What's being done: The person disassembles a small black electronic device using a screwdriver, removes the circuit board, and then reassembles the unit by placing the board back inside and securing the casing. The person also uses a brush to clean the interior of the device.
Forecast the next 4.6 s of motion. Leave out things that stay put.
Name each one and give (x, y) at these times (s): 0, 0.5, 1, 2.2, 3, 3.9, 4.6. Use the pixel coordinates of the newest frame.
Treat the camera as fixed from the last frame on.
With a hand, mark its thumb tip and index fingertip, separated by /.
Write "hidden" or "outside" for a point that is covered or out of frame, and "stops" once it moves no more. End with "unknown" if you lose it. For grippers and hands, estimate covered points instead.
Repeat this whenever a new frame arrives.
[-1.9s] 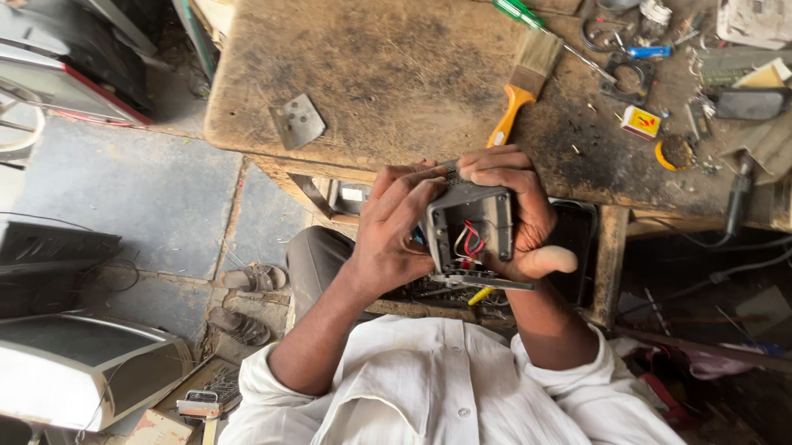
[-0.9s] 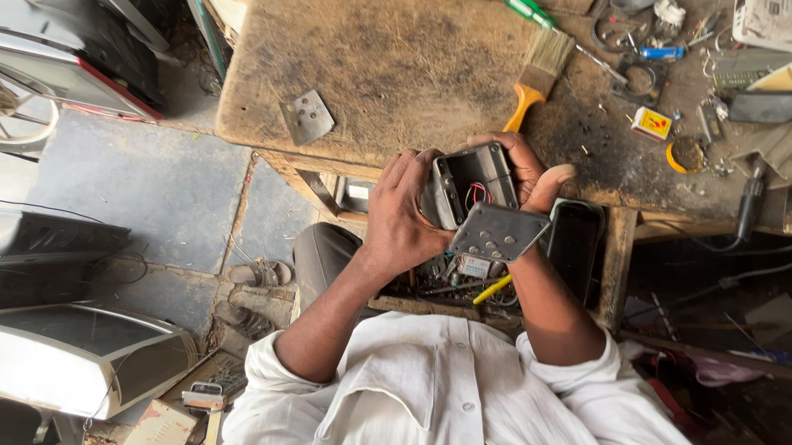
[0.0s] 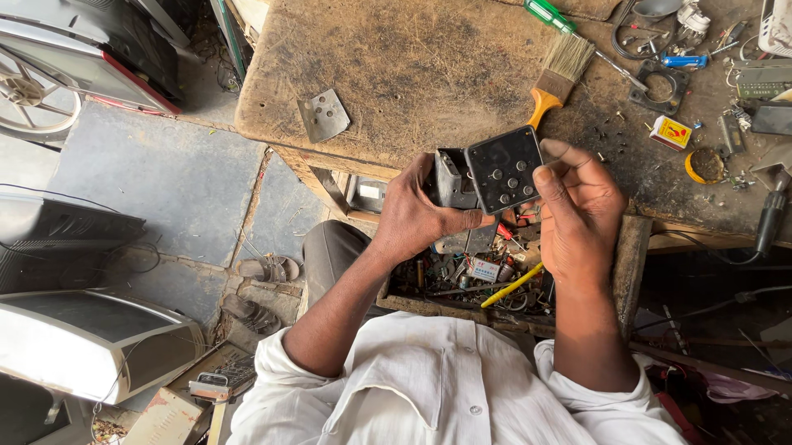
black speaker housing: (453, 179) (465, 184) (482, 203) (485, 221) (489, 242) (472, 242) (485, 248)
black button panel with circuit board: (506, 169) (521, 191) (515, 233) (512, 274) hidden hidden hidden
left hand: (489, 221)/(455, 167) (492, 233)/(451, 164) (456, 237)/(461, 166) (476, 246)/(491, 261) (480, 296)/(464, 203) (484, 310)/(450, 199) (509, 312)/(455, 207)
right hand: (542, 173)/(549, 145) (556, 189)/(561, 163) (560, 204)/(552, 171) (516, 248)/(491, 212) (481, 281)/(490, 225) (499, 278)/(498, 212) (561, 261)/(489, 218)

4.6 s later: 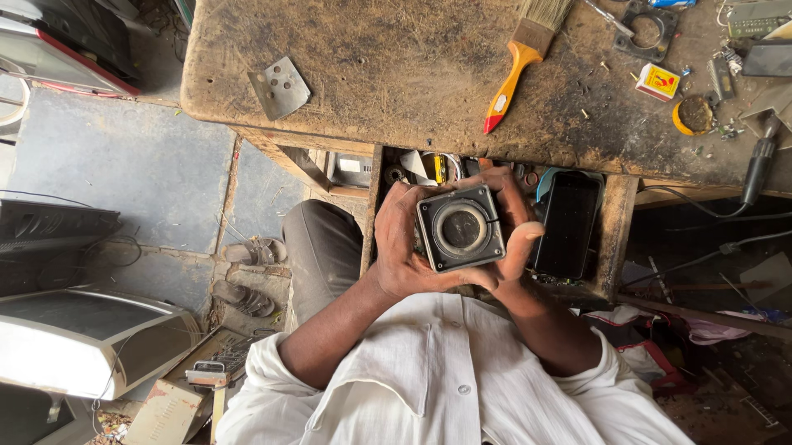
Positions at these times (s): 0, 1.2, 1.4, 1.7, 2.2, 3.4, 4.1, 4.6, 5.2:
black speaker housing: (460, 227) (408, 186) (403, 179) (393, 174) (362, 160) (443, 159) (418, 92) (424, 99) (404, 104)
black button panel with circuit board: hidden (444, 251) (440, 248) (435, 243) (412, 229) (457, 238) (461, 156) (455, 168) (435, 172)
dark casing half with blue battery: hidden (438, 171) (431, 164) (422, 159) (394, 146) (475, 149) (447, 66) (447, 49) (431, 70)
left hand: (490, 293)/(424, 185) (355, 159)/(416, 150) (346, 156)/(411, 143) (332, 155)/(394, 138) (302, 147)/(347, 120) (393, 125)/(442, 123) (406, 49)/(435, 57) (400, 50)/(438, 67) (379, 55)/(432, 62)
right hand: (542, 238)/(465, 192) (500, 237)/(475, 188) (498, 232)/(480, 184) (477, 248)/(481, 190) (495, 219)/(506, 192) (464, 207)/(491, 137) (447, 101)/(471, 39) (461, 50)/(474, 36) (432, 38)/(457, 18)

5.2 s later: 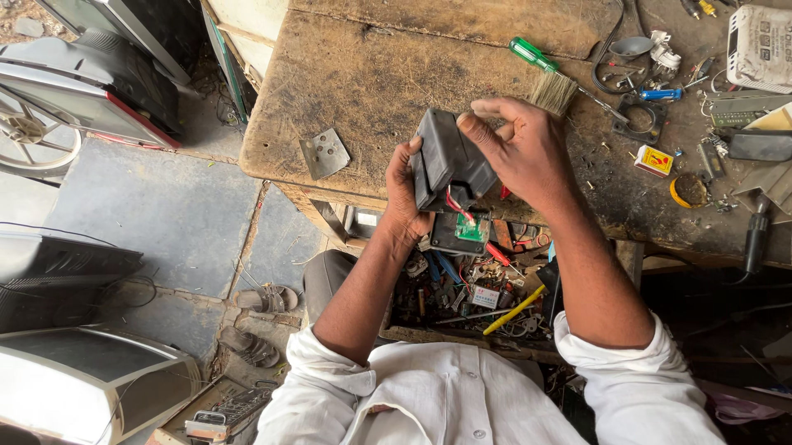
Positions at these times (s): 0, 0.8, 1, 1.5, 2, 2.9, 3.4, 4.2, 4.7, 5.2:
black speaker housing: (436, 173) (443, 179) (446, 177) (440, 169) (428, 169) (448, 205) (441, 204) (433, 206) stops
black button panel with circuit board: (460, 231) (454, 235) (451, 236) (442, 236) (405, 217) (447, 261) (442, 263) (435, 258) stops
dark casing half with blue battery: (460, 148) (457, 130) (463, 126) (464, 105) (483, 119) (478, 136) (468, 144) (463, 151) stops
left hand: (418, 135)/(459, 140) (422, 137)/(466, 137) (423, 134)/(466, 136) (420, 125)/(467, 131) (416, 128)/(458, 155) (430, 163)/(476, 168) (432, 162)/(475, 166) (421, 172)/(454, 176) (417, 172)/(445, 167) (418, 173)/(445, 171)
right hand: (464, 126)/(481, 109) (485, 130)/(488, 109) (484, 119)/(495, 93) (489, 81)/(491, 83) (507, 94)/(505, 108) (505, 120)/(529, 108) (493, 130)/(515, 114) (445, 223)/(444, 179) (444, 222)/(440, 184) (444, 220)/(442, 186)

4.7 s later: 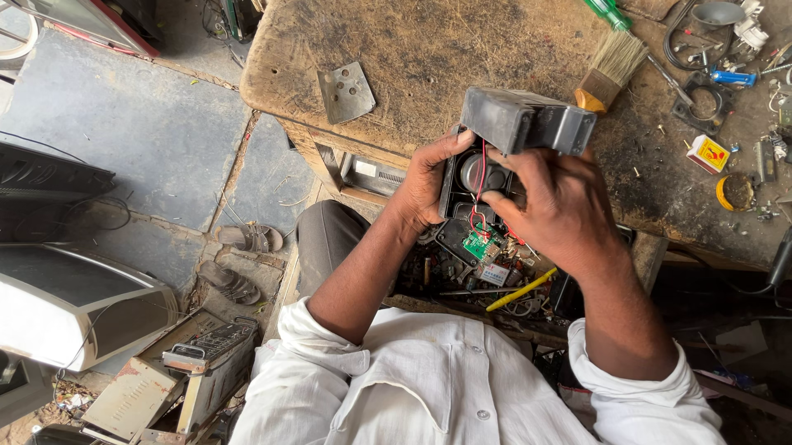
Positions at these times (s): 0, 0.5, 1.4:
dark casing half with blue battery: (525, 121) (527, 118) (521, 102)
right hand: (489, 199)/(499, 156) (491, 197)/(500, 158) (503, 183)/(522, 150)

